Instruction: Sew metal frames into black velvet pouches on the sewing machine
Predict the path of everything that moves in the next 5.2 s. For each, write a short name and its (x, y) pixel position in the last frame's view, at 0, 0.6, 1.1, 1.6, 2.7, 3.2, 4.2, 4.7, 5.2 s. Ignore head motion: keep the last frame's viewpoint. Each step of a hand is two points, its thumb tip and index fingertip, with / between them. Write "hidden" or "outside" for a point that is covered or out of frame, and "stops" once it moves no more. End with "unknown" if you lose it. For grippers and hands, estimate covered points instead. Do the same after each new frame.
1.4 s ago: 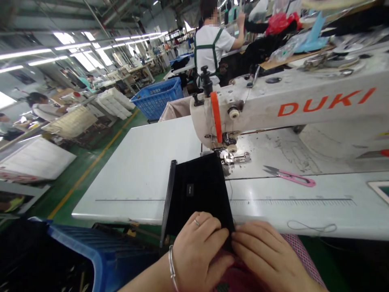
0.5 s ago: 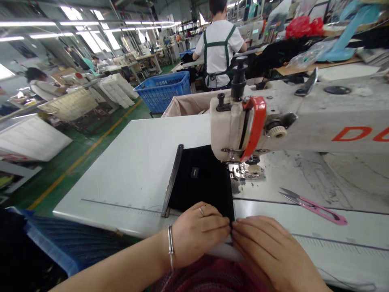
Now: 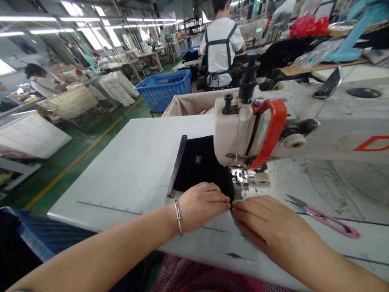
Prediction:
black velvet pouch with metal frame: (202, 166) (202, 148) (202, 144) (198, 147) (198, 200) (202, 203) (195, 177) (196, 160) (197, 150)
left hand: (227, 209)/(233, 208) (223, 178)/(230, 179) (222, 171)/(227, 174) (214, 174)/(223, 171) (234, 240)/(242, 214) (239, 260)/(243, 232) (230, 219)/(233, 204) (228, 192)/(230, 182) (221, 183)/(224, 182)
right hand: (242, 221)/(232, 215) (241, 196)/(232, 189) (241, 195)/(232, 191) (254, 187)/(249, 181) (265, 238)/(268, 251) (271, 245)/(280, 262) (251, 209)/(231, 201) (247, 196)/(233, 183) (255, 179)/(255, 180)

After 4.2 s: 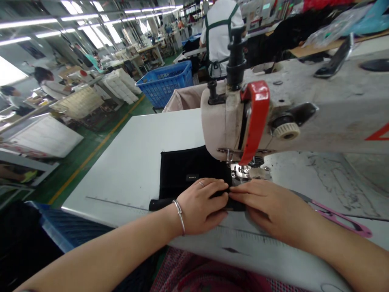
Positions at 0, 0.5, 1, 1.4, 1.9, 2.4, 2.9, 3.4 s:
black velvet pouch with metal frame: (192, 173) (194, 155) (194, 145) (196, 140) (192, 157) (192, 151) stops
left hand: (227, 215)/(231, 200) (226, 187)/(229, 177) (219, 178)/(222, 178) (218, 175)/(220, 175) (226, 182)/(229, 182) (225, 174)/(227, 175) stops
right hand: (249, 205)/(228, 197) (246, 192)/(232, 178) (254, 173)/(255, 175) (247, 180)/(258, 188) (241, 187)/(234, 185) (242, 183)/(234, 177) stops

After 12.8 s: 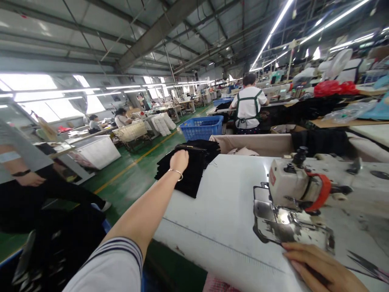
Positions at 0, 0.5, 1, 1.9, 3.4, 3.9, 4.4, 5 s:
black velvet pouch with small label: (188, 166) (223, 252) (231, 258) outside outside outside outside outside
left hand: (194, 155)/(190, 154) (243, 249)/(238, 222) (242, 237)/(242, 239) outside/(257, 290) outside outside outside outside

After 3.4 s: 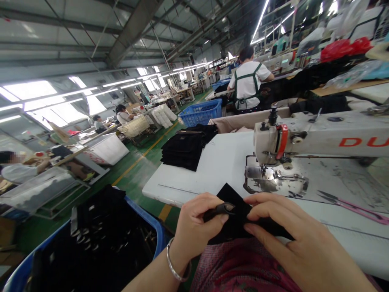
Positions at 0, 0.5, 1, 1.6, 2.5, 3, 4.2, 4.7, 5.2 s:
black velvet pouch with small label: (237, 217) (211, 213) (224, 225) (229, 226) (216, 230) (233, 181) (237, 184) (239, 181) (242, 181)
left hand: (225, 215)/(228, 211) (226, 228)/(230, 206) (220, 217)/(223, 211) (218, 215)/(221, 212) (233, 197)/(234, 198) unknown
right hand: (251, 222)/(248, 219) (152, 228)/(151, 207) (247, 229)/(245, 216) (250, 224)/(250, 229) (249, 228)/(233, 222) (267, 186)/(257, 183) (272, 191)/(260, 186) (284, 182)/(279, 177) (278, 203)/(272, 199)

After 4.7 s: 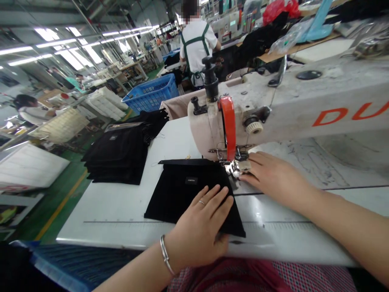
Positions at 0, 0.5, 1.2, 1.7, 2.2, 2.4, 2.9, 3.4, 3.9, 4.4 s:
black velvet pouch with small label: (193, 193) (195, 195) (196, 192) (192, 184) (190, 182) (191, 181) (193, 181) (192, 181) (190, 175) (189, 161)
left hand: (218, 230)/(235, 202) (209, 205)/(222, 195) (224, 221)/(230, 209) (228, 219)/(232, 195) (222, 205)/(229, 192) (225, 209)/(232, 202) (227, 216)/(235, 213) (227, 221)/(235, 215) (223, 214)/(230, 211) (218, 187)/(225, 185)
right hand: (246, 176)/(240, 171) (241, 213)/(235, 206) (243, 203)/(233, 199) (240, 197)/(227, 189) (248, 222)/(246, 220) (244, 218)/(238, 218) (249, 225)/(238, 224) (250, 225)/(239, 224) (245, 224)/(229, 213) (236, 200)/(226, 188)

